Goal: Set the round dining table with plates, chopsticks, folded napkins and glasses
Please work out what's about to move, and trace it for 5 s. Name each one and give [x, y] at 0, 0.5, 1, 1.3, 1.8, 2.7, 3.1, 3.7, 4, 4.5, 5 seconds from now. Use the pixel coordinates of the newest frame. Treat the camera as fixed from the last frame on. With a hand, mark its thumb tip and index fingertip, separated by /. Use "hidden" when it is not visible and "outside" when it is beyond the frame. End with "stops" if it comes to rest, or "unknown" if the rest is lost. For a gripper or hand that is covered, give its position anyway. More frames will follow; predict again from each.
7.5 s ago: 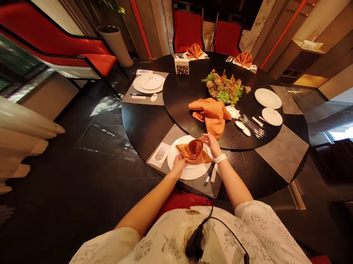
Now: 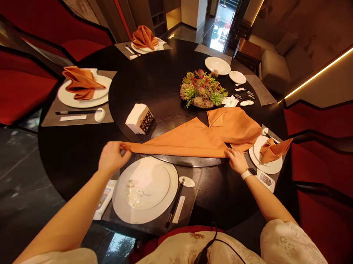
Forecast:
orange cloth napkin: [185, 141] [187, 139] [167, 124] [182, 139] [181, 137] [181, 136] [180, 135] [178, 135] [178, 133] stops
right hand: [231, 157]/[226, 150] [225, 154]/[222, 150] [194, 166]/[195, 167] [192, 169]/[194, 161] [200, 166]/[199, 165] [204, 163]/[203, 163] [202, 165]/[200, 163] [199, 160]/[199, 158] [199, 155]/[199, 155] [197, 155]/[199, 153] [196, 152]/[197, 149]

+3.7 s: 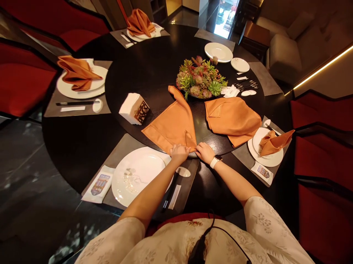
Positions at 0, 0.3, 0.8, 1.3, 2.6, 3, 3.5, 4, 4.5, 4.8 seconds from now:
orange cloth napkin: [174, 126] [174, 124] [173, 124] [174, 123] [178, 132] [180, 135] [182, 132] [183, 133] [184, 130] [185, 128]
left hand: [190, 147]/[186, 152] [192, 148]/[188, 149] [190, 143]/[189, 142] [192, 141]/[189, 142] [195, 150]/[193, 147] [195, 154]/[193, 153] [197, 151]/[194, 152] [196, 152]/[192, 151] [196, 144]/[193, 143] [196, 145]/[193, 142]
right hand: [195, 151]/[195, 150] [195, 147]/[196, 147] [194, 146]/[195, 145] [193, 143]/[193, 140] [191, 131]/[195, 127] [194, 116]/[195, 113] [196, 148]/[196, 144] [198, 151]/[196, 150] [197, 145]/[197, 143] [197, 144]/[197, 140]

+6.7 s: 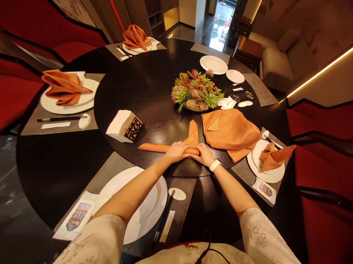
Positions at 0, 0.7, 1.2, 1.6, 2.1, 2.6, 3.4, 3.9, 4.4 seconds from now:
orange cloth napkin: [188, 146] [188, 157] [189, 153] [189, 148] [184, 145] [193, 134] hidden hidden hidden
left hand: [192, 156]/[192, 149] [191, 163]/[189, 160] [193, 158]/[192, 153] [195, 148]/[194, 148] [194, 149]/[195, 146] [181, 155]/[175, 143] outside unknown
right hand: [192, 155]/[192, 149] [193, 161]/[193, 158] [194, 154]/[194, 153] [193, 155]/[195, 148] [193, 151]/[195, 145] [195, 153]/[195, 149] unknown

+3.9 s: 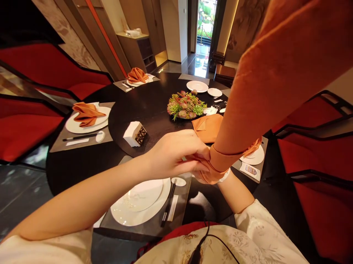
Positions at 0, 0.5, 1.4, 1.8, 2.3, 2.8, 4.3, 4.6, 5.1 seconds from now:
orange cloth napkin: [265, 84] [228, 72] [206, 78] [184, 122] [193, 141] [189, 139] [186, 140] stops
left hand: [212, 168]/[206, 163] [196, 151]/[190, 152] [199, 150]/[193, 149] [187, 147]/[186, 148] [189, 155]/[189, 157] [187, 156]/[188, 156] stops

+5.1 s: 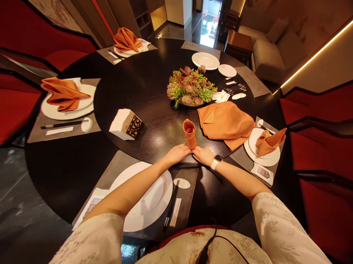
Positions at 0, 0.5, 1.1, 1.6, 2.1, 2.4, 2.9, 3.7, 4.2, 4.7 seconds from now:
orange cloth napkin: [190, 134] [189, 138] [201, 127] [168, 111] [135, 84] [108, 84] [131, 119] [142, 169] [137, 179] [125, 195]
left hand: [190, 153]/[191, 154] [190, 153]/[191, 153] [191, 163]/[190, 161] [188, 189]/[183, 180] [174, 209]/[175, 191] [173, 213]/[179, 196] [149, 230]/[146, 191] [42, 245]/[16, 201] [65, 218]/[55, 189] [121, 201]/[115, 189]
right hand: [193, 155]/[192, 153] [193, 154]/[192, 155] [188, 164]/[189, 147] [179, 193]/[185, 159] [172, 212]/[177, 167] [161, 219]/[171, 170] [164, 216]/[167, 176] [126, 204]/[133, 191] [129, 202]/[133, 190] [134, 201]/[133, 188]

